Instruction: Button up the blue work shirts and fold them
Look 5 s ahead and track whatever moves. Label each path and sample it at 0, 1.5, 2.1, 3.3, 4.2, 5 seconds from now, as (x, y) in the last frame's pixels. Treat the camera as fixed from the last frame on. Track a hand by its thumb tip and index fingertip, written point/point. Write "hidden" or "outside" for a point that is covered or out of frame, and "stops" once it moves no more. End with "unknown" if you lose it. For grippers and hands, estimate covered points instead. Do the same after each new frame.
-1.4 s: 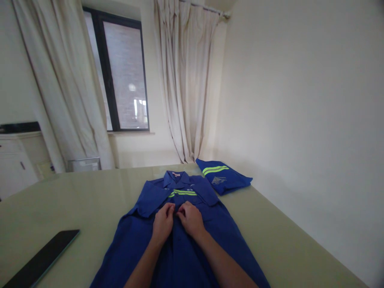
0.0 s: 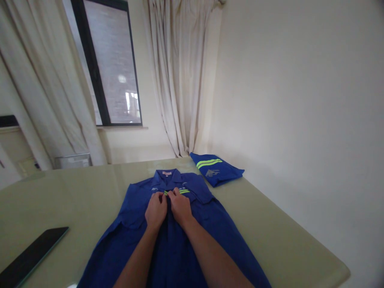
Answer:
right hand: (171, 197)/(168, 196) (169, 197)/(170, 197) (170, 197)/(171, 198) (170, 197)/(172, 197) (170, 196)/(171, 198) (179, 193)/(176, 187)

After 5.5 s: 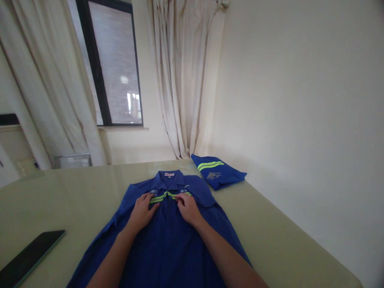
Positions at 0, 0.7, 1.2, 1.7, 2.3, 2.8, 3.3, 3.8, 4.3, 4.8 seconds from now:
blue work shirt with neon stripes: (166, 226) (168, 216) (167, 216) (166, 214) (164, 223) (168, 219) (138, 205) (118, 194) (92, 202) (92, 202)
blue work shirt with neon stripes: (217, 172) (217, 172) (217, 172) (217, 172) (217, 172) (217, 172) (217, 172) (217, 172) (217, 172) (187, 216)
left hand: (156, 201)/(155, 196) (131, 184)/(134, 180) (171, 205)/(174, 199) (161, 198)/(165, 194) (162, 217)/(167, 204) (166, 223)/(172, 225) unknown
right hand: (180, 200)/(174, 198) (198, 191)/(197, 187) (213, 178)/(210, 172) (163, 212)/(167, 200) (174, 193)/(171, 193) (183, 211)/(179, 211) (218, 192)/(217, 187) (208, 196)/(208, 186) (202, 200)/(202, 196) (185, 222)/(183, 223)

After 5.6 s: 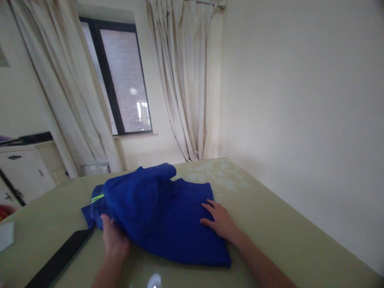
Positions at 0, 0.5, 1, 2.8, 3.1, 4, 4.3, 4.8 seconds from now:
blue work shirt with neon stripes: (165, 214) (184, 218) (188, 225) (199, 232) (199, 232) (197, 226) (197, 225) (200, 218)
right hand: (201, 219)/(202, 203) (230, 200)/(228, 202) (233, 203)/(230, 193) (306, 247)/(287, 234) (229, 241)/(223, 224) (227, 206)/(219, 202) (224, 195)/(227, 193) (220, 227)/(217, 208)

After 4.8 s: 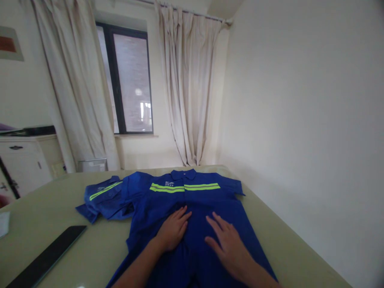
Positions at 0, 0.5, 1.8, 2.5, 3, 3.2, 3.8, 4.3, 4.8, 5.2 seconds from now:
blue work shirt with neon stripes: (191, 224) (186, 210) (184, 208) (185, 210) (185, 209) (185, 210) (184, 217) stops
left hand: (186, 225)/(192, 214) (186, 236)/(184, 219) (178, 226)/(183, 221) (181, 220)/(184, 219) (183, 225)/(185, 221) (182, 223)/(184, 224) (183, 233)/(183, 243) (176, 234)/(189, 224) (183, 233)/(188, 220) (181, 231)/(189, 222)
right hand: (209, 234)/(208, 215) (195, 208)/(196, 202) (186, 219)/(187, 227) (185, 222)/(187, 224) (189, 224)/(184, 227) (187, 225)/(184, 229) (196, 209)/(192, 212) (192, 229)/(186, 220) (195, 224)/(190, 220) (188, 225)/(185, 224)

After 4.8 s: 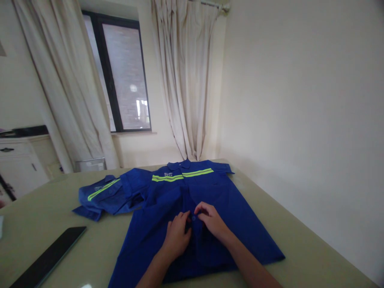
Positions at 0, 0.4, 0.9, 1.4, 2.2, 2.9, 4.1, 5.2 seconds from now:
left hand: (188, 227)/(192, 214) (186, 225)/(194, 216) (185, 221)/(192, 217) (188, 222)/(192, 220) (189, 220)/(192, 221) stops
right hand: (200, 217)/(195, 214) (193, 219)/(190, 218) (194, 217)/(192, 218) (195, 219)/(192, 220) (195, 218)/(193, 219) (194, 217)/(193, 218) (192, 219)/(192, 220) (191, 219)/(191, 221)

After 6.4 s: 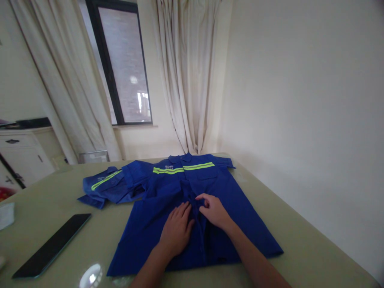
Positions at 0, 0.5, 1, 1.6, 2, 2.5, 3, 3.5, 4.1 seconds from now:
blue work shirt with neon stripes: (190, 203) (193, 208) stops
left hand: (191, 218)/(192, 206) (188, 214)/(192, 216) (192, 202)/(194, 201) (194, 202)/(194, 204) (192, 200)/(194, 202) (193, 201)/(195, 202) (195, 202)/(195, 206) (193, 201)/(194, 204) (192, 201)/(193, 204)
right hand: (202, 208)/(196, 201) (197, 200)/(193, 201) (198, 201)/(196, 201) (199, 200)/(197, 200) (199, 199)/(197, 199) (198, 198)/(197, 199) (199, 199)/(197, 199) (199, 198)/(198, 198) (196, 200)/(195, 201)

